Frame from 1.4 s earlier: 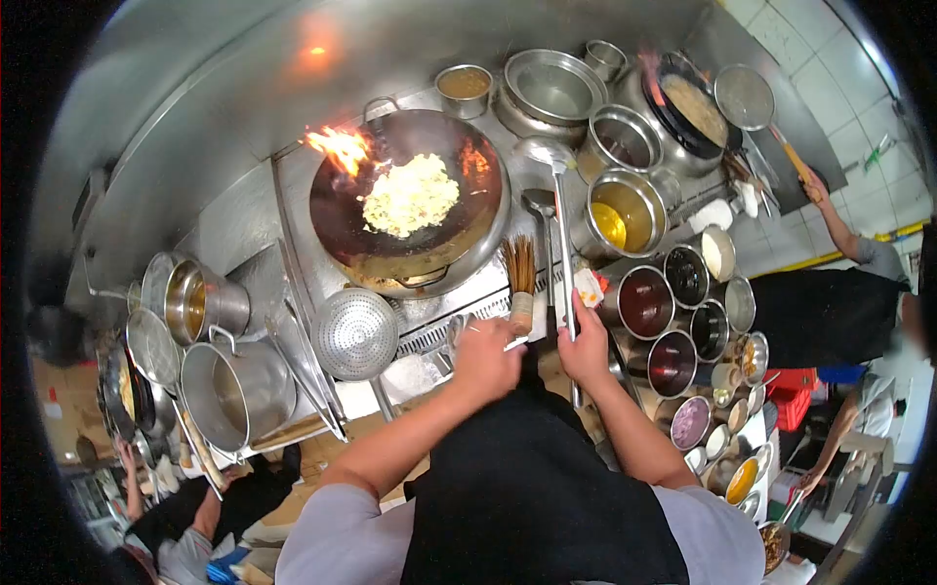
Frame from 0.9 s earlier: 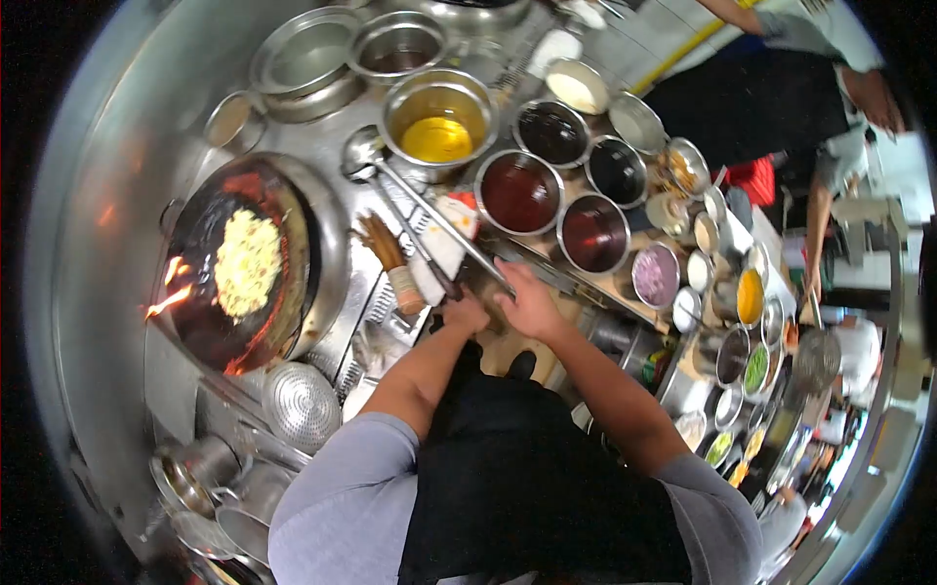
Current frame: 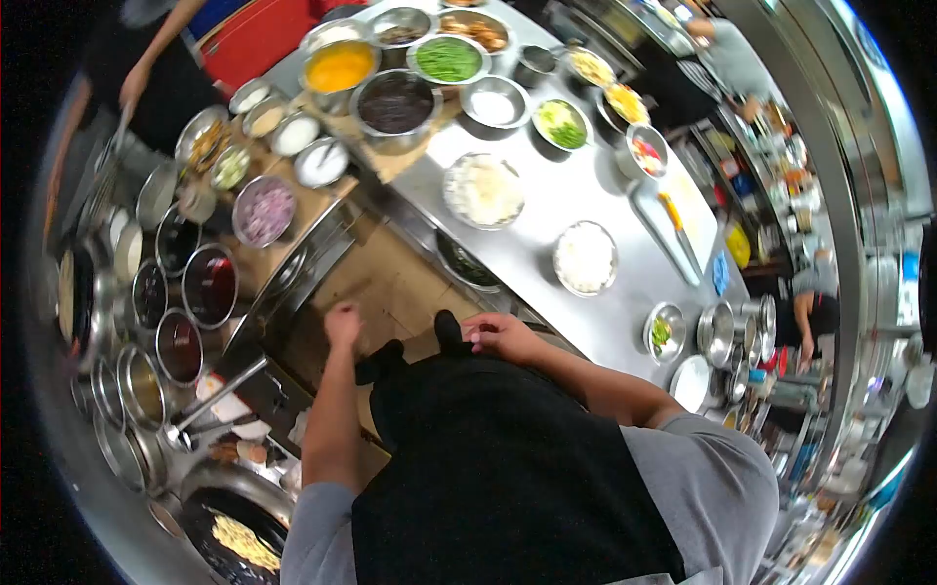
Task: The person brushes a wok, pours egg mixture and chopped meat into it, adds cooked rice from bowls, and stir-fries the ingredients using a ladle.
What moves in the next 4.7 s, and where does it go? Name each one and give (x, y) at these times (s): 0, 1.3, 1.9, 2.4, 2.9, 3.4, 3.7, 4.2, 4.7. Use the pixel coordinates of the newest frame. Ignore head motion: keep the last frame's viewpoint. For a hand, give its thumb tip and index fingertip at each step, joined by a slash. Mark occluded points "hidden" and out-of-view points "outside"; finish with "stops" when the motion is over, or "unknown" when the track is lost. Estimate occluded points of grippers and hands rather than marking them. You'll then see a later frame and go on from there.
long steel ladle: (215, 399) (215, 399) (215, 399) (215, 399) (215, 399) (215, 399) (215, 399) (215, 399) (222, 376)
steel rice bowl: (485, 190) outside outside outside (228, 562) (288, 314) hidden hidden hidden
steel rice bowl: (586, 257) (441, 244) (162, 514) outside outside (300, 350) (590, 239) (590, 239) hidden
left hand: (355, 308)/(354, 309) outside outside outside (244, 557)/(242, 555) (306, 358)/(307, 349) (428, 303)/(424, 278) (342, 383)/(346, 384) (311, 493)/(309, 520)
right hand: (475, 338)/(465, 322) (486, 251)/(477, 241) (178, 457)/(170, 449) (206, 541)/(203, 539) (186, 507)/(181, 499) (373, 306)/(368, 289) (508, 289)/(500, 277) (414, 357)/(410, 355) (271, 397)/(241, 366)

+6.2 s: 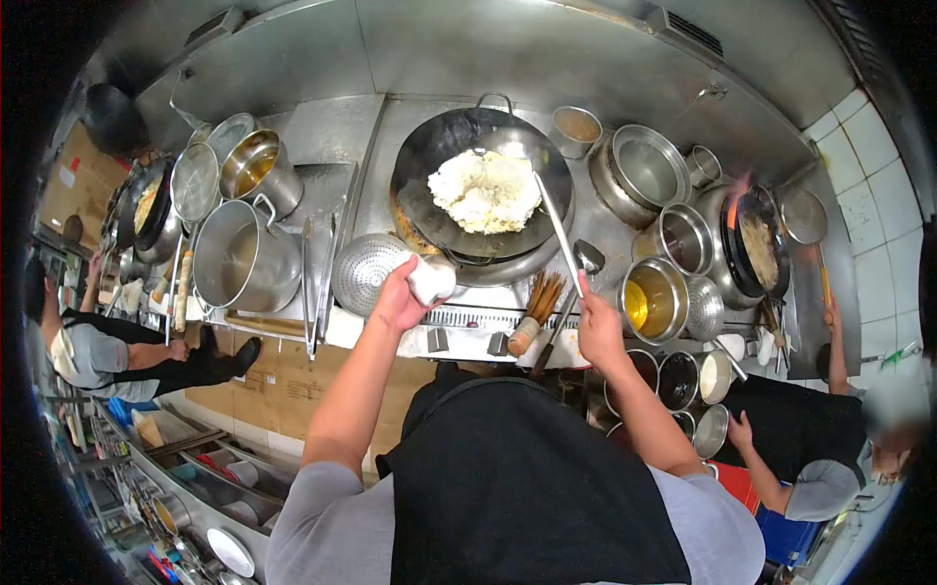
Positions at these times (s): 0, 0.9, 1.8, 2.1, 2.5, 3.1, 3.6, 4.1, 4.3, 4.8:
black wok: (482, 183) (480, 183) (479, 199) (475, 211) (479, 183) (478, 182) (478, 196) (475, 202) (465, 216) (466, 194)
long steel ladle: (556, 227) (530, 245) (554, 294) (563, 281) (594, 191) (562, 127) (556, 133) (564, 128) (592, 113) (567, 142)
white folded cloth: (432, 279) (469, 264) (473, 281) (465, 300) (476, 261) (474, 265) (470, 299) (467, 311) (466, 327) (464, 289)
left hand: (412, 257)/(434, 258) (471, 249)/(475, 252) (473, 270)/(481, 272) (463, 291)/(467, 285) (470, 245)/(473, 245) (470, 250)/(474, 251) (465, 284)/(470, 283) (463, 296)/(468, 295) (459, 305)/(465, 304) (455, 272)/(459, 271)
right hand: (582, 301)/(578, 273) (540, 288)/(535, 258) (553, 347)/(551, 304) (559, 341)/(557, 295) (615, 227)/(606, 192) (543, 50)/(545, 75) (539, 58)/(544, 85) (542, 65)/(544, 97) (572, 8)/(577, 42) (530, 43)/(541, 69)

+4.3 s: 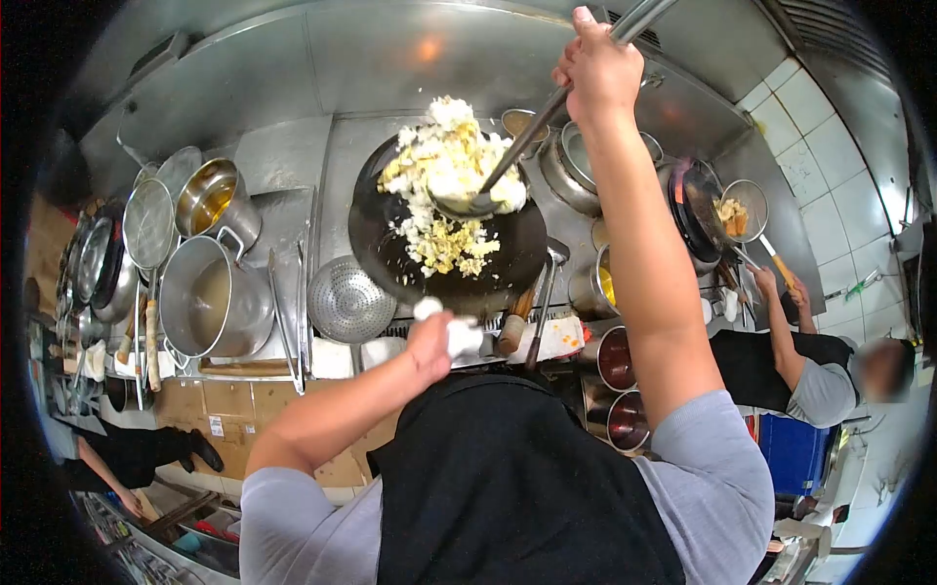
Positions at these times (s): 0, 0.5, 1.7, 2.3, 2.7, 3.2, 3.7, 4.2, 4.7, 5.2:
black wok: (448, 222) (444, 201) (441, 237) (443, 205) (450, 222) (452, 215) (446, 199) (450, 188) stops
long steel ladle: (545, 113) (515, 138) (540, 123) (501, 179) (543, 156) (525, 154) (578, 114) (523, 133) (514, 125) (540, 131)
white folded cloth: (458, 333) (446, 297) (454, 339) (459, 301) (471, 308) (464, 298) (448, 286) (454, 348) (446, 360) (448, 272)
left hand: (453, 312)/(458, 310) (441, 281)/(443, 279) (451, 320)/(455, 316) (455, 287)/(459, 286) (461, 297)/(466, 296) (455, 288)/(461, 289) (444, 272)/(448, 270) (438, 324)/(455, 321) (426, 347)/(446, 337) (443, 254)/(451, 259)
right hand: (572, 19)/(576, 49) (522, 49)/(535, 73) (560, 40)/(563, 77) (511, 118)/(516, 147) (555, 88)/(562, 122) (532, 83)/(544, 112) (617, 30)/(620, 64) (503, 85)/(521, 109) (501, 76)/(514, 97) (561, 81)/(564, 96)

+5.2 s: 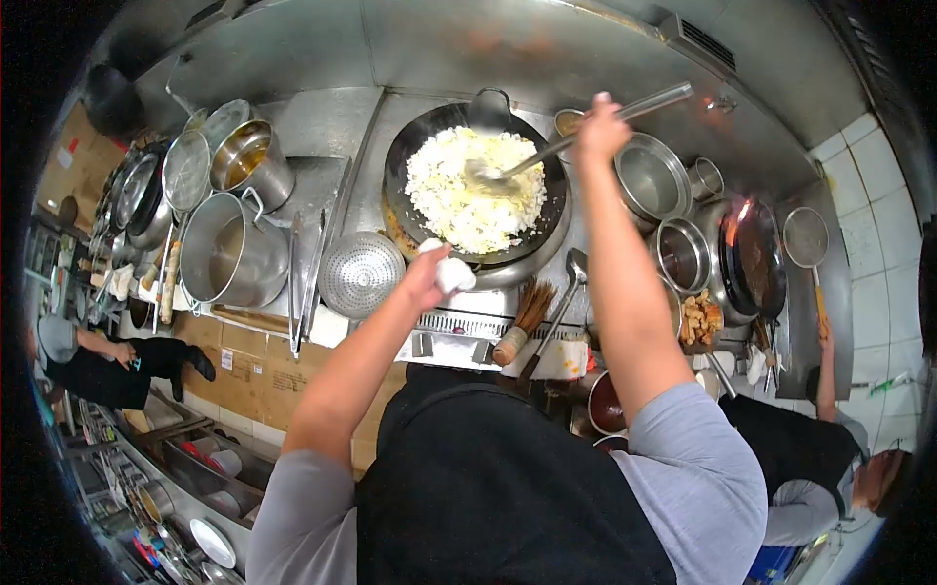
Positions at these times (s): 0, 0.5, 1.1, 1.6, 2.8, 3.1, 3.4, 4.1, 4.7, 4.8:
black wok: (476, 181) (474, 198) (473, 222) (469, 229) (476, 183) stops
long steel ladle: (570, 140) (530, 147) (561, 126) (565, 121) (577, 113) (527, 150) (540, 162) (587, 135) (575, 138) (585, 144)
white folded cloth: (451, 272) (470, 302) (456, 350) (452, 358) (458, 278) (442, 293) (401, 329) (386, 346) (431, 299) (437, 290)
left hand: (449, 253)/(458, 259) (468, 287)/(473, 285) (457, 333)/(462, 328) (454, 338)/(463, 332) (455, 261)/(459, 261) (441, 268)/(454, 273) (391, 306)/(411, 305) (372, 320)/(393, 317) (421, 269)/(436, 276) (430, 258)/(441, 267)
right hand: (602, 88)/(602, 105) (529, 86)/(533, 106) (576, 60)/(576, 90) (589, 45)/(587, 74) (590, 32)/(600, 72) (520, 111)/(530, 139) (528, 141)/(540, 158) (621, 88)/(616, 106) (595, 91)/(588, 118) (604, 96)/(595, 122)

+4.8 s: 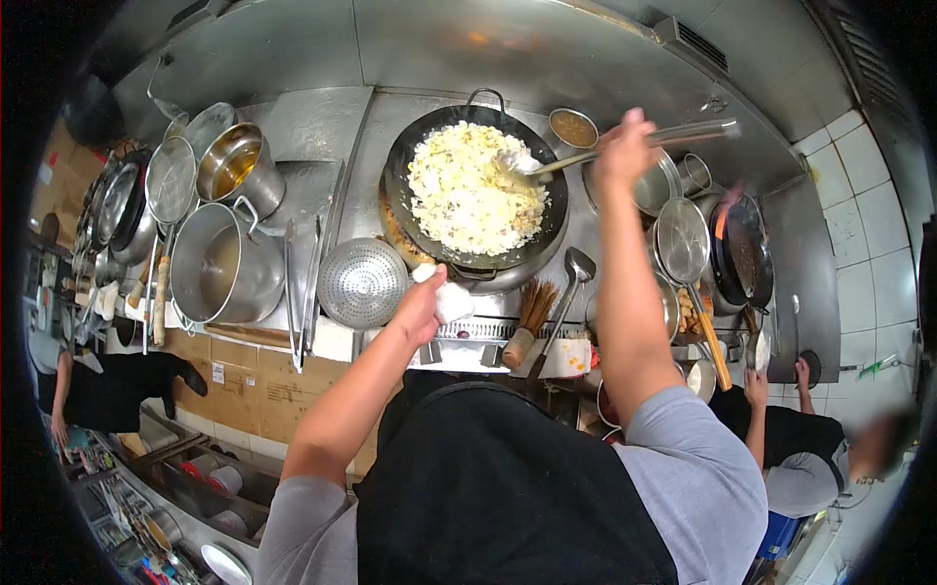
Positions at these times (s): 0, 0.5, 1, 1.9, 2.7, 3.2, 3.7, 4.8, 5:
black wok: (476, 187) (479, 189) (481, 245) (474, 258) (472, 227) (475, 219) (474, 188) stops
long steel ladle: (600, 152) (612, 147) (578, 203) (597, 169) (590, 134) (574, 159) (547, 166) (592, 142) (524, 153)
white folded cloth: (449, 298) (470, 283) (490, 334) (469, 366) (456, 354) (457, 337) (461, 296) (415, 351) (423, 340)
left hand: (442, 266)/(452, 274) (471, 259)/(474, 263) (481, 308)/(493, 311) (466, 339)/(472, 338) (464, 337)/(465, 328) (463, 317)/(462, 308) (455, 268)/(461, 272) (401, 326)/(427, 327) (409, 317)/(433, 319)
right hand: (620, 105)/(611, 130) (628, 101)/(626, 125) (586, 124)/(593, 165) (644, 64)/(644, 106) (609, 71)/(613, 103) (587, 95)/(593, 121) (554, 115)/(562, 147) (604, 100)/(602, 121) (522, 111)/(528, 133)

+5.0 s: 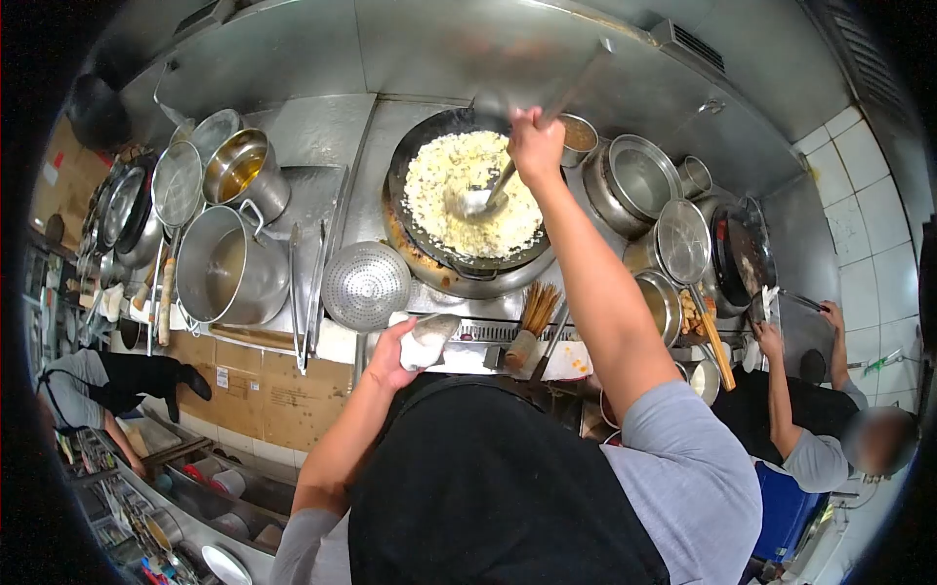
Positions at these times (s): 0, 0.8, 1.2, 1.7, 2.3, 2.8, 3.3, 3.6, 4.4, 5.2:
black wok: (473, 189) (473, 189) (473, 189) (480, 194) (480, 238) (475, 252) (470, 268) (480, 222) (488, 229) (479, 193)
long steel ladle: (523, 155) (513, 177) (498, 170) (574, 191) (567, 156) (615, 161) (634, 170) (567, 198) (571, 182) (537, 175)
white folded cloth: (426, 341) (428, 329) (453, 302) (475, 285) (455, 356) (459, 369) (455, 380) (462, 331) (471, 315) (459, 295)
left hand: (411, 317)/(436, 320) (408, 303)/(435, 304) (433, 272)/(453, 277) (476, 266)/(481, 270) (464, 337)/(469, 333) (468, 344)/(473, 343) (460, 353)/(469, 352) (466, 319)/(467, 318) (468, 309)/(474, 307) (452, 270)/(460, 274)
right hand: (520, 113)/(526, 135) (514, 137)/(522, 160) (502, 111)/(514, 129) (590, 147)/(591, 164) (566, 118)/(568, 140) (656, 95)/(650, 130) (692, 95)/(691, 138) (589, 135)/(595, 164) (590, 99)/(598, 129) (550, 110)/(558, 137)

